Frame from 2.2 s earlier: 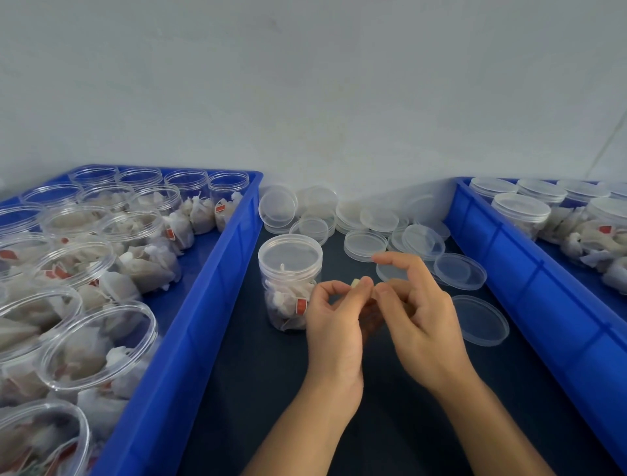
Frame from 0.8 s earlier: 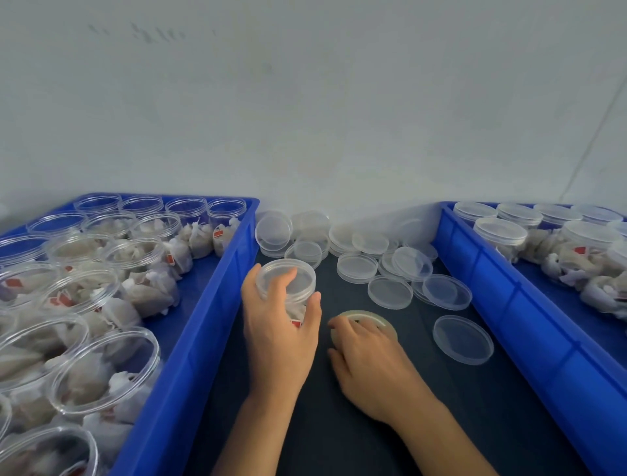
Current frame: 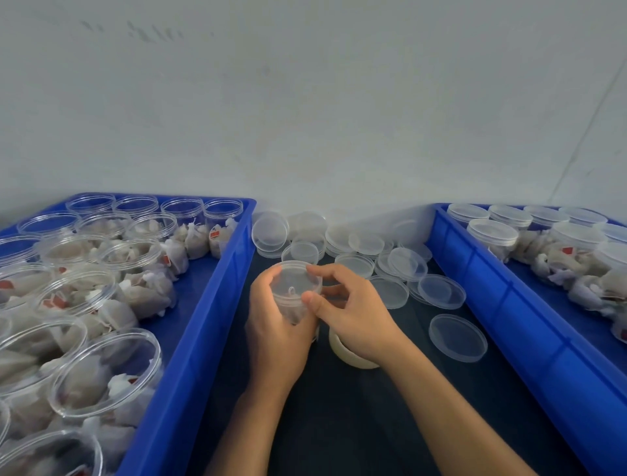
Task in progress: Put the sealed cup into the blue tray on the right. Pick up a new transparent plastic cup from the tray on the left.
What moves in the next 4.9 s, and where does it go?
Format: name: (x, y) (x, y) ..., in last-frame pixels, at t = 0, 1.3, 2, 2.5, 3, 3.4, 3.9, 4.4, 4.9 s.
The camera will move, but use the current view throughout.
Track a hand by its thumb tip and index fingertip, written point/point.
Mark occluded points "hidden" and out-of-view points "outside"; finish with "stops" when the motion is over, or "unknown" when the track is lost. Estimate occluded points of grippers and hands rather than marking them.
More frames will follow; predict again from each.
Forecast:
clear lidded cup of tea bags: (296, 297) (566, 244) (533, 249) stops
clear plastic cup of tea bags: (223, 227) (223, 227) (223, 227) (223, 227) (223, 227) (223, 227) (223, 231) (270, 213) (292, 284)
left hand: (317, 296)/(282, 266) (550, 269)/(560, 251) (548, 280)/(537, 282) (420, 281)/(418, 265) (316, 311)/(322, 295) (254, 283)/(236, 256) (271, 280)/(234, 249) (298, 285)/(245, 259) (318, 295)/(269, 257)
right hand: (306, 295)/(307, 271) (545, 221)/(570, 208) (527, 240)/(530, 231) (443, 228)/(432, 224) (323, 299)/(323, 306) (222, 216)/(217, 206) (226, 210)/(223, 205) (287, 191)/(272, 195) (300, 287)/(291, 267)

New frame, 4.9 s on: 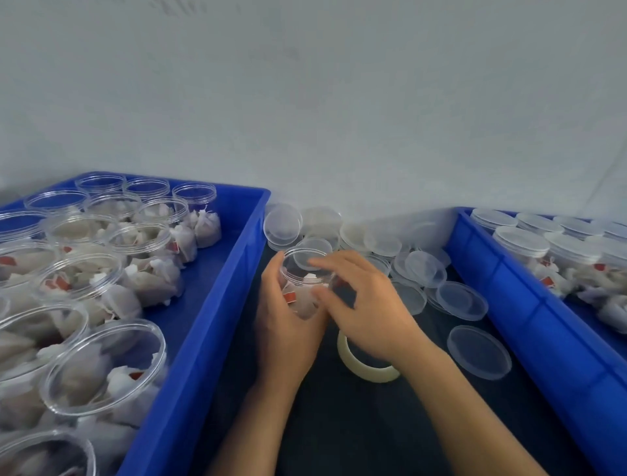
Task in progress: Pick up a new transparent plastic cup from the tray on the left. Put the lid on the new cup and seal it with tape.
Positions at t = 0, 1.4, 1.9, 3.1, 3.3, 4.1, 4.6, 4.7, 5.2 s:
clear plastic cup of tea bags: (306, 282) (337, 291) (347, 296) (344, 300) (341, 301) (331, 296) (339, 298) stops
round translucent plastic lid: (407, 297) (379, 260) (364, 274) (358, 277) (359, 276) (349, 275) (368, 282) stops
left hand: (334, 296)/(284, 252) (360, 314)/(327, 253) (369, 320)/(340, 256) (374, 327)/(327, 265) (369, 329)/(326, 271) (352, 323)/(314, 267) (355, 334)/(328, 272) stops
right hand: (316, 287)/(307, 264) (414, 258)/(403, 251) (394, 268)/(380, 267) (375, 286)/(358, 269) (376, 286)/(361, 272) (369, 291)/(361, 265) (371, 295)/(374, 254) (367, 290)/(373, 256) (361, 290)/(370, 260)

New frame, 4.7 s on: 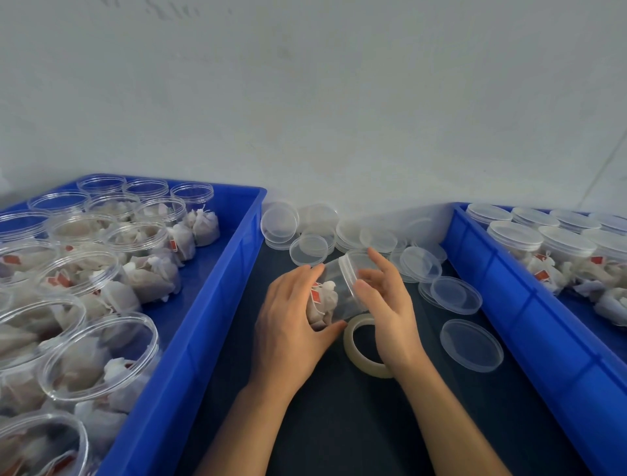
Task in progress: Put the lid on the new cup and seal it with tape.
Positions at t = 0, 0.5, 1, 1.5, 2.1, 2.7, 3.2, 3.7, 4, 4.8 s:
roll of clear tape: (374, 345) (374, 345) (374, 345) (374, 345) (374, 345) (374, 345) (371, 302) (384, 270) (378, 273) (360, 281)
clear plastic cup of tea bags: (331, 292) (332, 293) (332, 292) (337, 296) (337, 292) (295, 279) (302, 283) (305, 280) stops
round translucent plastic lid: (360, 277) (359, 278) (356, 278) (358, 277) (356, 271) (296, 258) (303, 263) stops
left hand: (347, 326)/(321, 267) (347, 326)/(320, 266) (348, 322)/(316, 265) (360, 324)/(319, 266) (356, 315)/(317, 270) (326, 295)/(278, 274) (324, 289)/(270, 259) (344, 284)/(339, 248) (350, 289)/(341, 264) (324, 275)/(326, 264)
right hand: (357, 284)/(364, 251) (350, 283)/(361, 255) (345, 282)/(352, 253) (351, 278)/(362, 248) (342, 274)/(357, 255) (365, 274)/(364, 284) (360, 306)/(361, 281) (354, 298)/(362, 264) (349, 307)/(356, 269) (333, 310)/(338, 278)

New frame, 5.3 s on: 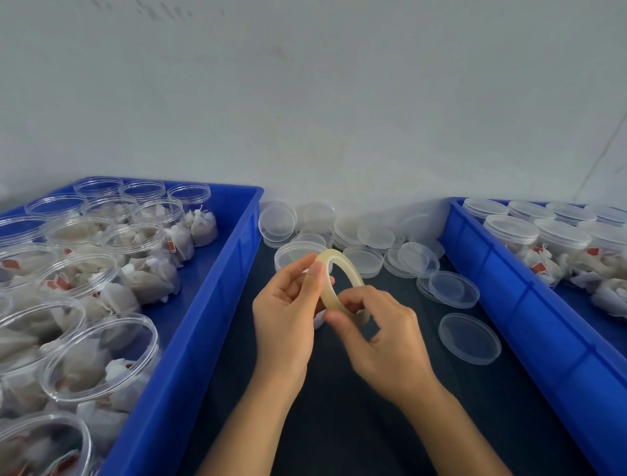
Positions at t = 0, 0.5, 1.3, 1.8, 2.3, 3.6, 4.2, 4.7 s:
roll of clear tape: (342, 287) (369, 280) (376, 280) (372, 282) (376, 279) (362, 296) (363, 300) (369, 303)
clear plastic cup of tea bags: (302, 276) (302, 276) (302, 276) (302, 276) (302, 276) (302, 276) (305, 282) (322, 296)
round translucent plastic lid: (301, 255) (301, 255) (301, 255) (301, 255) (301, 255) (301, 255) (305, 261) (328, 270)
left hand: (317, 264)/(319, 255) (335, 280)/(340, 266) (340, 288)/(335, 274) (341, 289)/(339, 266) (341, 291)/(338, 278) (335, 288)/(335, 286) (320, 285)/(281, 249) (334, 295)/(294, 231)
right hand: (330, 312)/(331, 310) (345, 301)/(356, 303) (348, 306)/(363, 302) (350, 311)/(362, 308) (350, 302)/(365, 300) (355, 300)/(342, 290) (359, 293)/(350, 295) (359, 293)/(355, 296)

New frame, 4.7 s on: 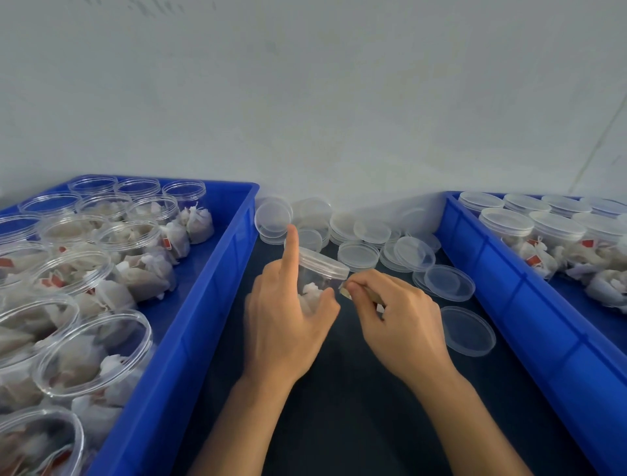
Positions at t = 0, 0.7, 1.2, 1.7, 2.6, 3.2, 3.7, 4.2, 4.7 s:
roll of clear tape: (362, 296) (367, 301) (361, 300) (366, 296) hidden hidden hidden (377, 301) (375, 302)
clear plastic cup of tea bags: (313, 289) (316, 297) (312, 297) (312, 313) (323, 321) (326, 321) (324, 318) (315, 319) (316, 322)
round translucent plastic lid: (320, 263) (324, 271) (320, 269) (317, 271) (327, 274) (331, 275) (329, 275) (317, 275) (318, 277)
left hand: (328, 289)/(287, 225) (347, 284)/(302, 235) (336, 282)/(305, 251) (324, 278)/(303, 257) (323, 280)/(317, 268) (320, 280)/(312, 262) (344, 281)/(307, 245) (322, 270)/(295, 242) (317, 273)/(304, 253)
right hand: (353, 286)/(350, 290) (354, 287)/(352, 293) (347, 285)/(347, 292) (361, 279)/(359, 290) (363, 274)/(373, 299) (356, 281)/(346, 272) (358, 282)/(347, 274) (357, 293)/(358, 292) (354, 290)/(360, 292)

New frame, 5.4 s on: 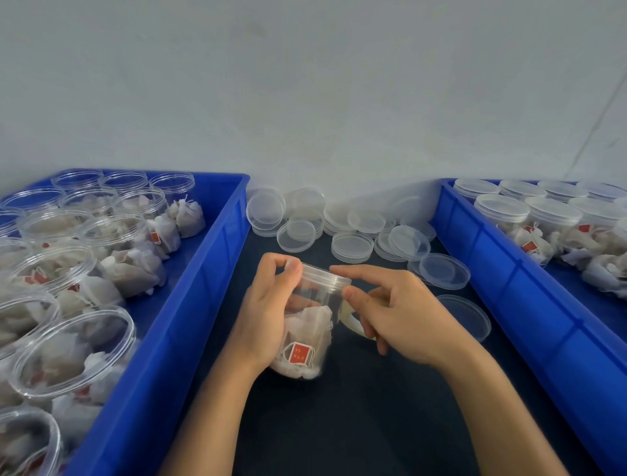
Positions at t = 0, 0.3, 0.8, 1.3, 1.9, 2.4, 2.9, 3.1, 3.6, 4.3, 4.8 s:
roll of clear tape: (362, 316) (367, 316) (357, 308) (355, 293) (368, 291) (365, 293) (352, 287) (353, 290) (353, 298) (364, 295) (353, 286)
clear plastic cup of tea bags: (308, 321) (308, 317) (306, 299) (302, 306) (308, 311) (309, 309) (299, 309) (302, 310) (302, 315) (301, 303) (297, 307)
round translucent plastic lid: (320, 276) (321, 273) (314, 263) (310, 265) (315, 267) (316, 265) (304, 264) (309, 265) (313, 270) (314, 267) (306, 264)
left hand: (297, 263)/(302, 272) (292, 254)/(283, 264) (332, 269)/(298, 259) (314, 260)/(290, 263) (307, 258)/(296, 265) (328, 272)/(307, 267) (298, 257)/(298, 271) (301, 257)/(303, 276) (300, 262)/(309, 281) (321, 269)/(299, 262) (315, 268)/(287, 256)
right hand: (347, 288)/(330, 266) (345, 286)/(333, 266) (346, 281)/(331, 264) (347, 278)/(338, 262) (347, 273)/(337, 261) (342, 276)/(332, 258) (347, 282)/(331, 262) (351, 281)/(336, 262) (347, 286)/(331, 266) (341, 283)/(330, 268) (350, 280)/(331, 260)

